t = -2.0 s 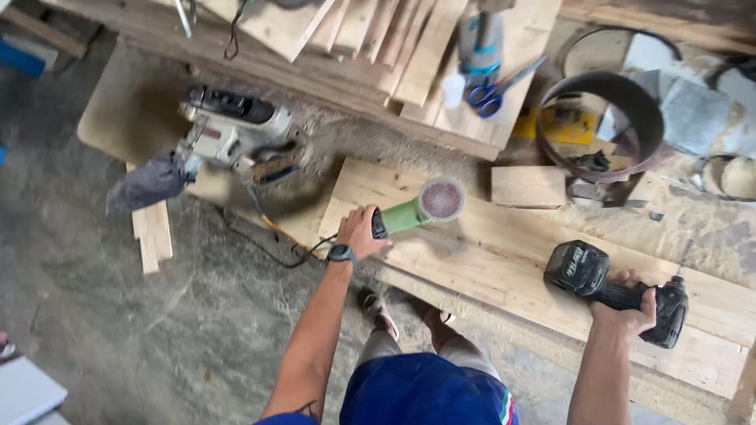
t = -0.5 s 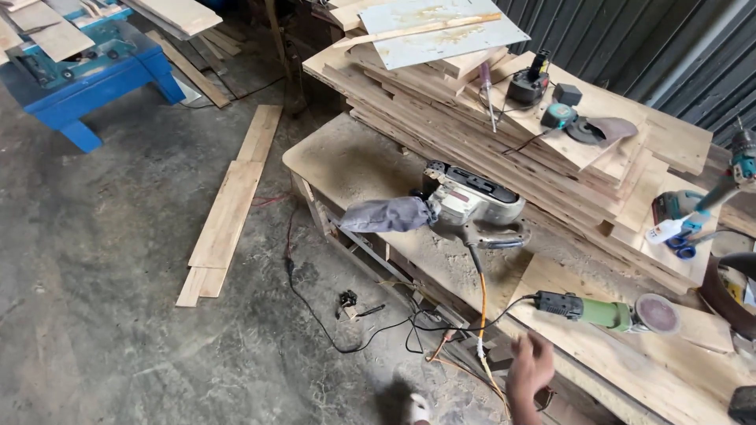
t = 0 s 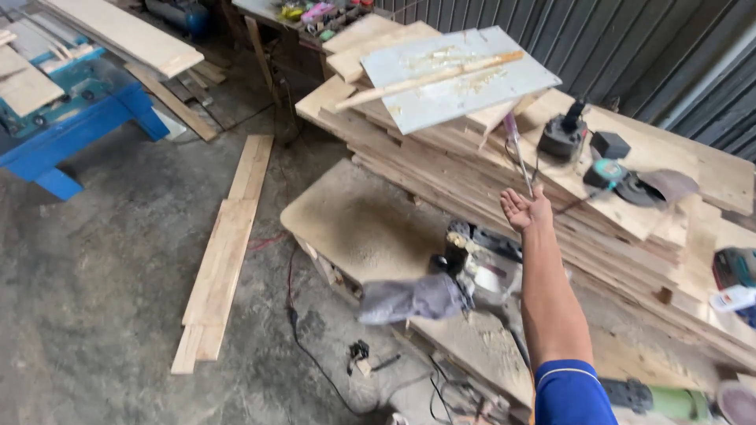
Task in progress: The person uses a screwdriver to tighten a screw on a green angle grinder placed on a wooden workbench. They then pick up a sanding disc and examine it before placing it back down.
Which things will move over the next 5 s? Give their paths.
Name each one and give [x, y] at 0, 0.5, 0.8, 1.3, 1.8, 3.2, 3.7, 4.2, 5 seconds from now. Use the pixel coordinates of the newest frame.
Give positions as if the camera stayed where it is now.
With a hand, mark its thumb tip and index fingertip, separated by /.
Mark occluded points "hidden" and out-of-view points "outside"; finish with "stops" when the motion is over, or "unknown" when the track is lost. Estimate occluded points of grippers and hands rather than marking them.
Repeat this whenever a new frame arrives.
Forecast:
green angle grinder: [673, 403] [673, 403] [673, 403] [673, 403] [656, 388] [654, 373] [649, 369] stops
purple-handled screwdriver: [517, 151] [525, 198] outside outside outside [735, 379] [714, 358] [713, 356] [739, 356]
right hand: [541, 185]/[518, 195] [530, 247]/[523, 255] outside outside outside [714, 400]/[701, 394] [691, 380]/[682, 377] [696, 380]/[685, 378] [718, 381]/[713, 375]

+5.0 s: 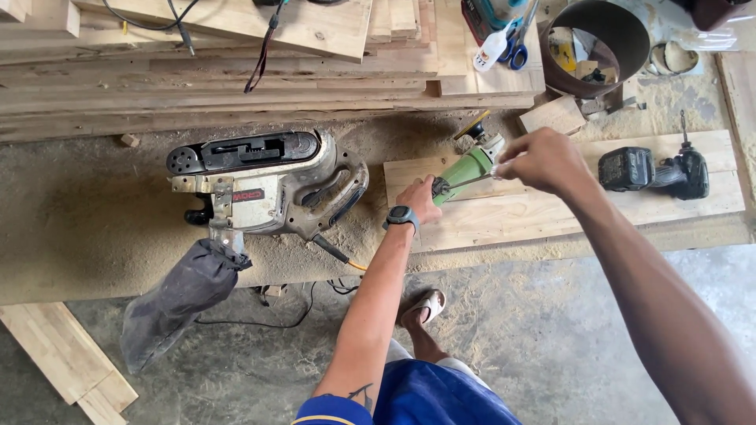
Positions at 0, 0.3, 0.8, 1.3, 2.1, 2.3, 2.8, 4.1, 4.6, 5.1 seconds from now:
green angle grinder: [461, 172] [462, 172] [463, 172] [456, 177] [482, 195] [499, 180] [516, 182] [468, 175] stops
purple-handled screwdriver: [493, 175] [501, 183] [496, 179] [462, 176] hidden hidden hidden [505, 204] [500, 179] [479, 170]
left hand: [434, 212]/[433, 183] [434, 214]/[434, 184] [436, 214]/[434, 182] [438, 213]/[434, 181] [456, 169]/[453, 164] [453, 174]/[447, 159] [474, 182]/[460, 159] [443, 201]/[445, 175] stops
right hand: [497, 179]/[494, 172] [507, 190]/[504, 178] [505, 190]/[499, 176] [470, 169]/[471, 159] [452, 154]/[461, 141] [462, 173]/[453, 153] [472, 157]/[476, 151] [523, 202]/[521, 204] [509, 179]/[521, 173] [490, 165]/[487, 151]

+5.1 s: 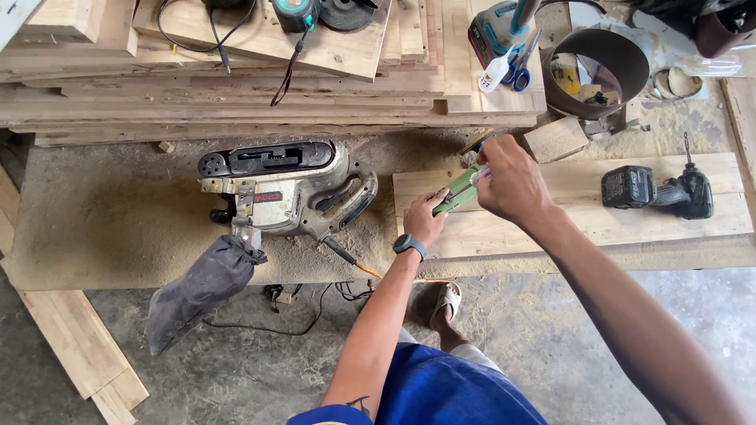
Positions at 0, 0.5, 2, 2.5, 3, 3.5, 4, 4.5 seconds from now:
green angle grinder: [462, 187] [465, 186] [461, 185] [457, 189] [463, 194] [473, 199] stops
purple-handled screwdriver: [475, 179] [492, 184] [546, 239] [541, 217] [516, 258] [498, 282] [491, 287] [490, 285]
left hand: [445, 212]/[447, 188] [444, 214]/[447, 189] [440, 198]/[436, 193] [438, 210]/[430, 193] [449, 227]/[437, 206] [448, 228]/[445, 207] stops
right hand: [485, 176]/[482, 163] [496, 176]/[510, 178] [559, 255]/[553, 259] [543, 240]/[542, 224] [528, 267]/[515, 272] [505, 296]/[499, 300] [496, 302]/[496, 286] [497, 299]/[493, 289]

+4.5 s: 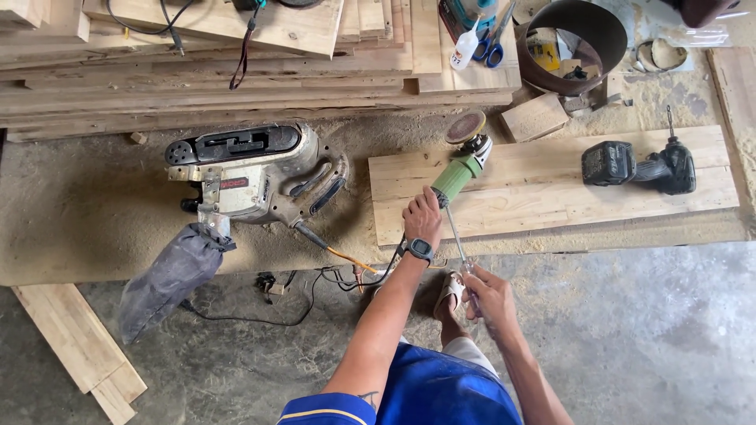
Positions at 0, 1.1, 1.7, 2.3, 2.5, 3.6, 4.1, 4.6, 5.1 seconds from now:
purple-handled screwdriver: [464, 263] hidden [466, 203] [547, 212] [536, 207] [532, 183] stops
left hand: [428, 206]/[424, 187] [434, 202]/[433, 174] [434, 195]/[433, 184] [429, 192]/[427, 189] [427, 192]/[423, 190] [429, 191]/[430, 188] [430, 180]/[421, 186] stops
right hand: [470, 277]/[468, 268] [463, 166]/[470, 173] [458, 207]/[461, 202] [535, 229]/[541, 219] [525, 223]/[531, 212] [532, 202]/[534, 189] [528, 202]/[533, 190] [531, 203]/[536, 189] [535, 200]/[538, 187]

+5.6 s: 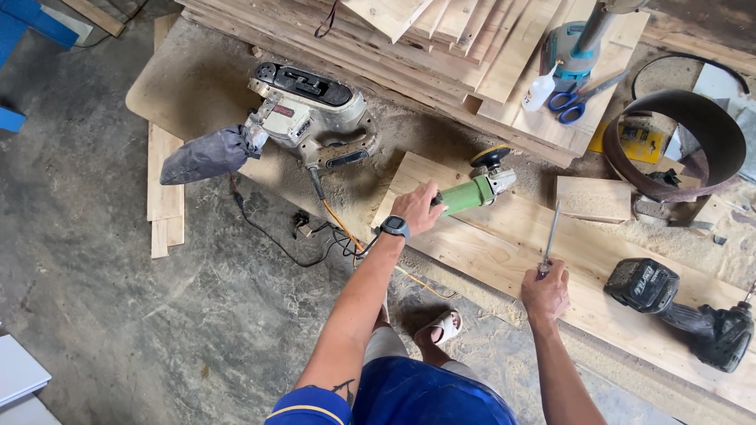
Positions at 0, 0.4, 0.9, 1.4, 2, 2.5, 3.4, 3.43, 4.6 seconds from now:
purple-handled screwdriver: [547, 256] [546, 255] [544, 256] [539, 265] [444, 240] [446, 218] [450, 235] [449, 237] [433, 260]
left hand: [442, 206]/[435, 196] [441, 201]/[436, 198] [440, 200]/[436, 200] [408, 194]/[408, 192] [427, 211]/[435, 192] [434, 215]/[437, 199] [432, 215]/[436, 206] [433, 216]/[436, 207] [429, 208]/[430, 207]
right hand: [534, 274]/[548, 265] [533, 274]/[547, 264] [532, 274]/[545, 265] [527, 274]/[531, 269] [437, 236]/[443, 226] [434, 217]/[445, 216] [437, 235]/[446, 228] [436, 233]/[445, 228] [433, 261]/[434, 240]

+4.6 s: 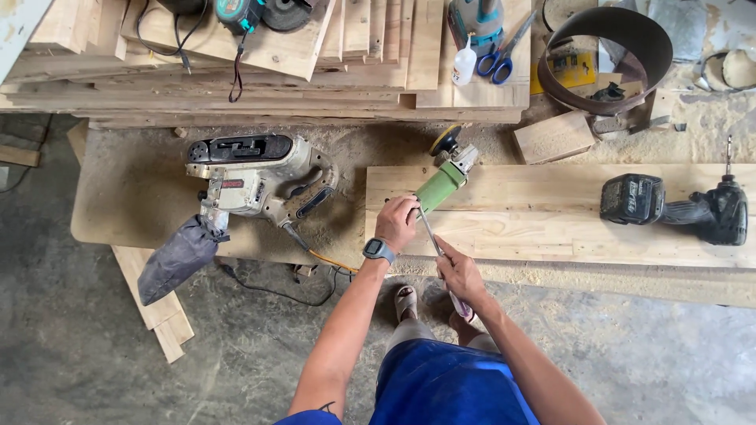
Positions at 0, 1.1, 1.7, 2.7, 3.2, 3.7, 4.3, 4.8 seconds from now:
green angle grinder: [436, 189] [432, 191] [432, 191] [432, 191] [432, 191] [444, 202] [440, 205] [447, 205]
purple-handled screwdriver: [443, 259] [487, 268] [500, 266] [506, 276] [510, 296] [481, 295] stops
small dark carbon brush: hidden [405, 193] [385, 183] hidden hidden [393, 183] stops
left hand: [416, 209]/[416, 208] [402, 193]/[407, 185] [379, 176]/[386, 176] [387, 178]/[387, 178] [402, 172]/[393, 170] [416, 229]/[411, 211] [418, 231]/[414, 203] [424, 235]/[415, 210]
right hand: [443, 260]/[435, 239] [487, 268]/[486, 245] [499, 265]/[502, 244] [505, 274]/[510, 254] [507, 295]/[516, 274] [480, 294]/[485, 272] [481, 297]/[479, 278] [477, 296]/[478, 276]

